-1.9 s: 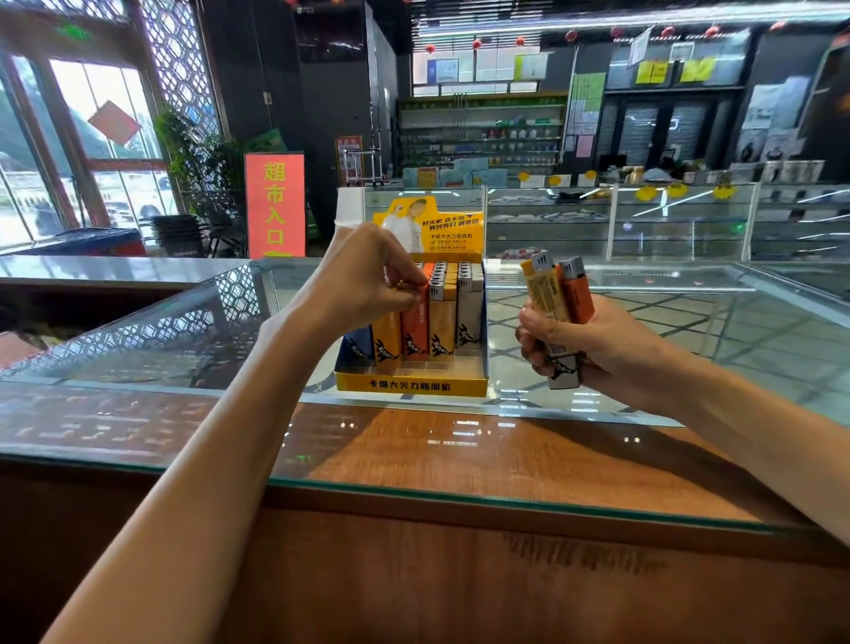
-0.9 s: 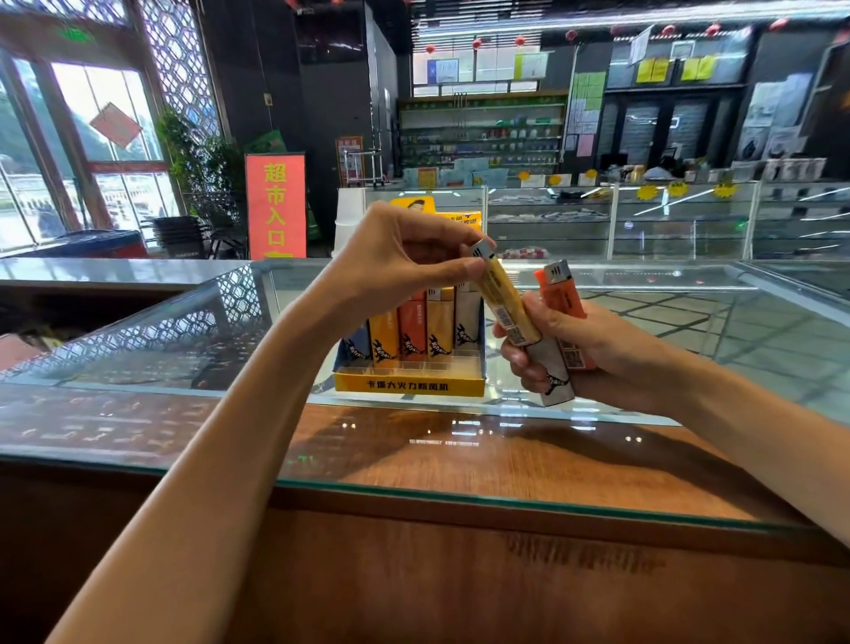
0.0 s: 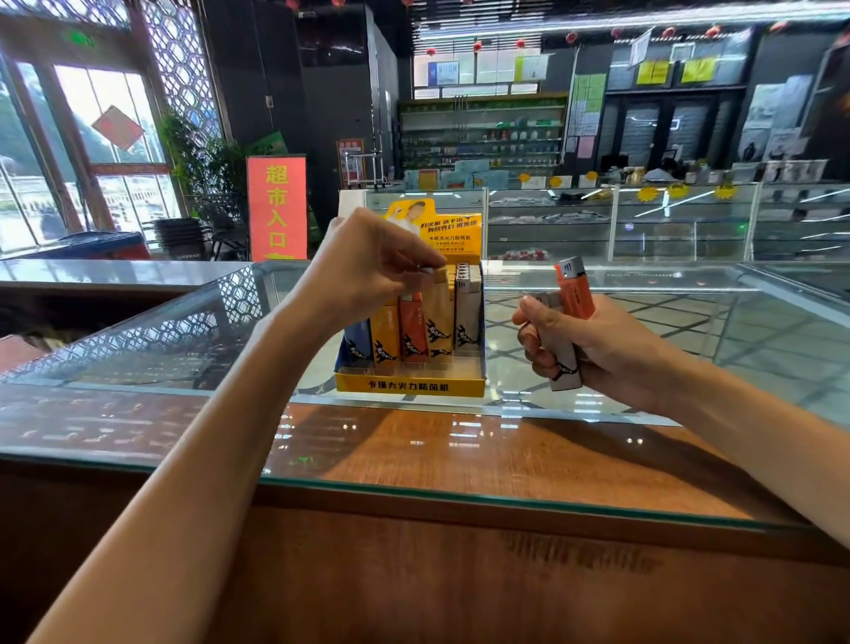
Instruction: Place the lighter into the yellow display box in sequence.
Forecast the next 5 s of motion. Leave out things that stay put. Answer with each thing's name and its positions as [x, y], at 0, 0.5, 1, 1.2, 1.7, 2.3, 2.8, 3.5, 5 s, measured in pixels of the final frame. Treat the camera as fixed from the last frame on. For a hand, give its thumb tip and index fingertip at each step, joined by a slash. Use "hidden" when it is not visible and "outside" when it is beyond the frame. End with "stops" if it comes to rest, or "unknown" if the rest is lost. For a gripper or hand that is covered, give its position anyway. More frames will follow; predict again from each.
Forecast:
yellow lighter: [437, 312] [439, 326] [440, 328] [440, 329] [440, 329] [440, 329] [440, 329] [440, 329] hidden
grey lighter: [558, 344] [544, 345] [539, 358] [513, 322] [469, 296] [469, 319] [468, 323] [468, 323] hidden
orange-red lighter: [576, 301] [570, 311] [562, 314] [564, 305] [575, 300] [559, 317] [534, 315] [403, 290] hidden
yellow lighter display box: [413, 316] [413, 316] [413, 316] [413, 316] [413, 316] [413, 316] [413, 316] [413, 316] [275, 312]
left hand: [432, 287]/[447, 246] [440, 301]/[453, 274] [532, 320]/[528, 297] [504, 291]/[504, 269] [476, 248]/[469, 242] [480, 280]/[479, 271] [517, 264]/[514, 258] [394, 253]/[400, 220] [213, 383]/[212, 336]
right hand: [525, 307]/[511, 328] [515, 329]/[493, 327] [511, 349]/[486, 346] [518, 317]/[484, 329] [528, 305]/[556, 322] [540, 306]/[528, 315] [512, 332]/[500, 318] [511, 335]/[499, 327] [296, 383]/[333, 355]

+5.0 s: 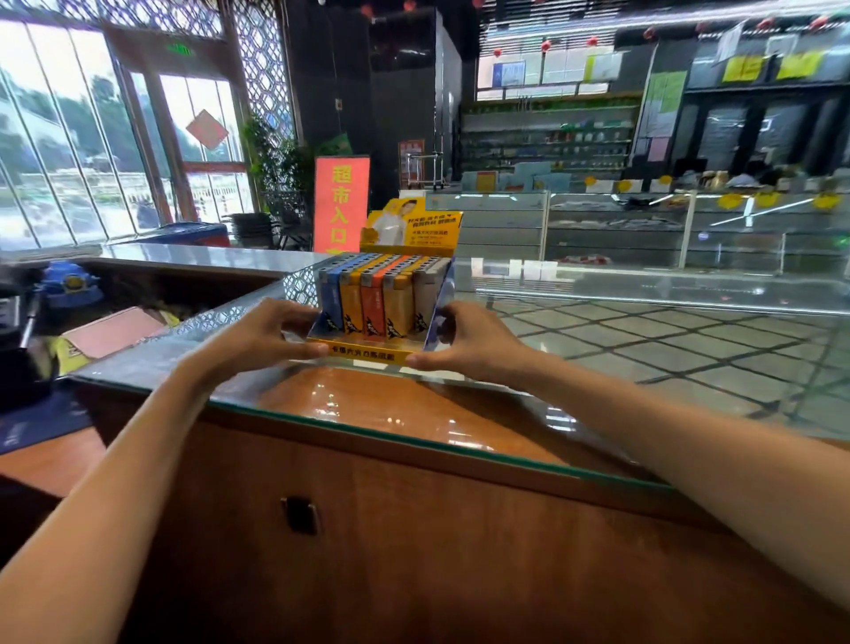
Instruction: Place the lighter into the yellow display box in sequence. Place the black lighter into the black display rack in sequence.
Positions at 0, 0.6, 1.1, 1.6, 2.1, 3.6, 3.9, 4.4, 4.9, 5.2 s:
yellow lighter display box: [382, 296] [349, 291] hidden hidden hidden hidden hidden hidden hidden hidden
large bunch of black lighters: hidden hidden outside outside outside outside outside outside [849, 414] [849, 414]
left hand: [325, 356]/[321, 315] [283, 317]/[268, 284] [772, 222]/[755, 207] outside outside outside outside outside outside/[776, 309] outside
right hand: [400, 361]/[429, 339] [389, 340]/[402, 312] outside outside outside outside outside outside outside outside

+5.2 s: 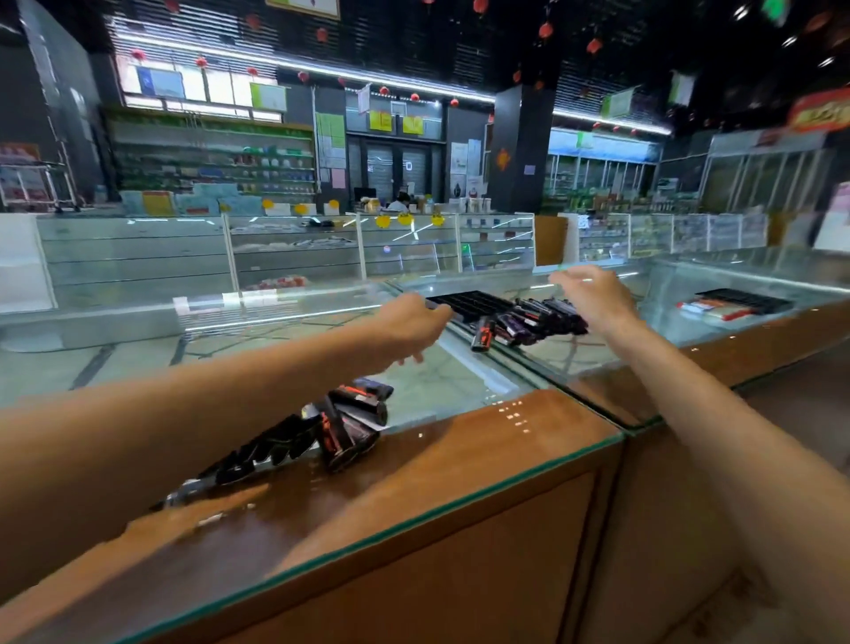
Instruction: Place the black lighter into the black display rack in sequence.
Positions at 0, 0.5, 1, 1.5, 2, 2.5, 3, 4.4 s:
small bunch of black lighters: [531, 323] [525, 322] [432, 334] [182, 355] outside stops
black grid display rack: [470, 305] [470, 305] [470, 305] [470, 305] [470, 305] [469, 304] [280, 317] outside
left hand: [446, 307]/[434, 328] [487, 320]/[478, 332] [404, 330]/[401, 344] [220, 358]/[199, 377] [228, 321]/[198, 324] [453, 311]/[461, 298] [238, 317]/[263, 312] outside
right hand: [548, 272]/[557, 281] [523, 297]/[526, 303] [437, 310]/[458, 324] [261, 332]/[304, 319] [293, 313]/[309, 309] [429, 364]/[422, 346] [410, 392]/[397, 380] [329, 370]/[319, 358]

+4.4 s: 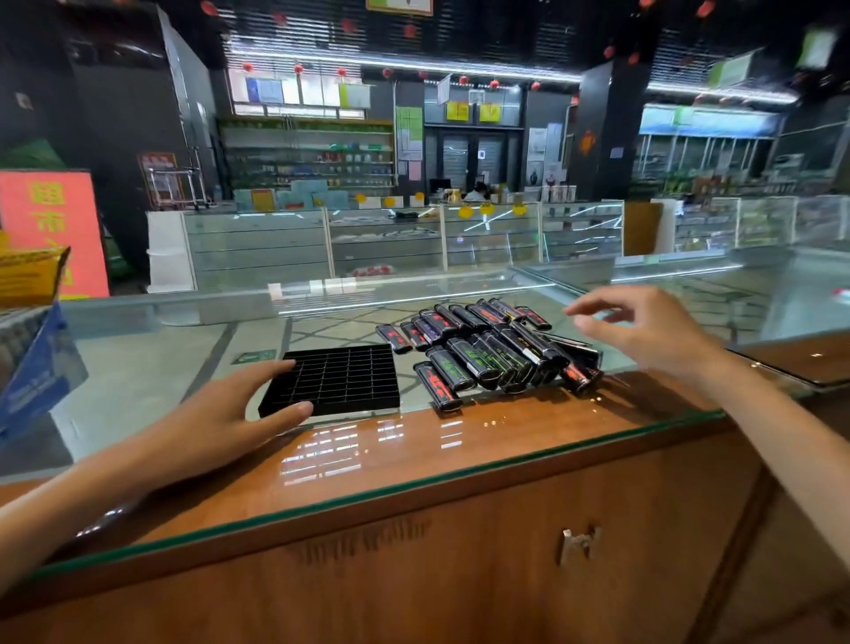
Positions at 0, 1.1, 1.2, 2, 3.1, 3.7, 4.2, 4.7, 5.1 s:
black lighter with green print: hidden hidden hidden hidden [266, 255] [276, 315] [263, 320] [264, 338] [263, 339]
black lighter with green print: hidden hidden hidden hidden [314, 302] [335, 292] [332, 296] [325, 300] [319, 302]
black lighter with red print: hidden hidden hidden hidden [368, 323] [384, 314] [382, 319] [374, 323] [369, 321]
left hand: [304, 412]/[302, 351] [287, 438]/[292, 381] [288, 440]/[292, 384] [283, 441]/[291, 384] [258, 245]/[278, 247] [268, 305]/[301, 292] [273, 312]/[280, 304] [291, 336]/[282, 333] [291, 311]/[287, 285]
right hand: [572, 323]/[562, 315] [411, 389]/[446, 386] [419, 387]/[447, 377] [403, 362]/[429, 366] [327, 319]/[342, 338] [343, 308]/[351, 317] [340, 311]/[351, 324] [335, 317]/[348, 327] [333, 334]/[347, 328]

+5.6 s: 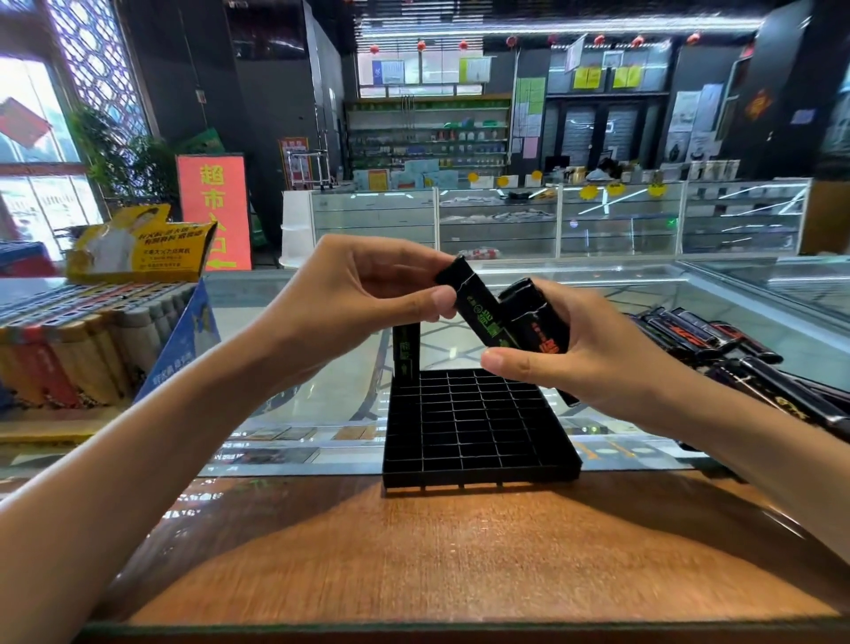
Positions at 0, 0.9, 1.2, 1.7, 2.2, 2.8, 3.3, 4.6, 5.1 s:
black lighter with green print: [479, 308] [418, 306] [406, 344] [407, 349] [405, 358] [405, 358] [405, 358] hidden hidden
black lighter with green print: hidden hidden hidden [522, 367] [504, 377] [479, 332] [459, 337] [408, 347] [405, 356]
black lighter with red print: [542, 336] [542, 343] [551, 342] [555, 347] [541, 357] [531, 355] [540, 353] [550, 335] [519, 344]
left hand: [450, 305]/[465, 269] [413, 290]/[424, 269] [409, 330]/[422, 296] [433, 319]/[401, 296] [458, 333]/[477, 310] [455, 322]/[469, 301] [434, 312]/[458, 293] [410, 319]/[424, 289] [421, 326]/[420, 301]
right hand: [485, 361]/[503, 345] [488, 337]/[484, 346] [492, 339]/[470, 343] [498, 347]/[454, 342] [489, 356]/[444, 364] [470, 364]/[486, 376] [482, 355]/[453, 358] [496, 315]/[509, 338] [496, 325]/[467, 328]

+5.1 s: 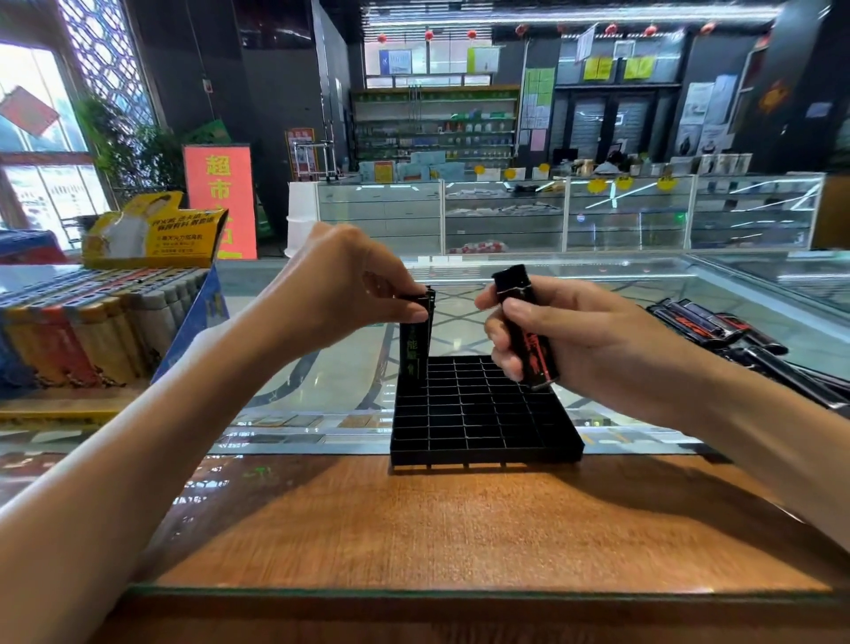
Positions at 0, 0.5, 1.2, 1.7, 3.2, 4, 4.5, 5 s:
black lighter with red print: [526, 329] [501, 328] [478, 329] [485, 329] [519, 307] [445, 326] [445, 326] [458, 325]
left hand: [429, 312]/[429, 288] [440, 287]/[440, 272] [463, 280]/[473, 265] [472, 294]/[485, 265] [485, 257]/[511, 247] [459, 284]/[451, 273] [447, 278]/[448, 278] [446, 254]/[453, 230]
right hand: [504, 311]/[475, 314] [503, 317]/[453, 315] [508, 308]/[473, 311] [499, 333]/[473, 315] [519, 323]/[491, 319] [609, 408]/[594, 402] [628, 500]/[595, 481] [822, 393]/[801, 373]

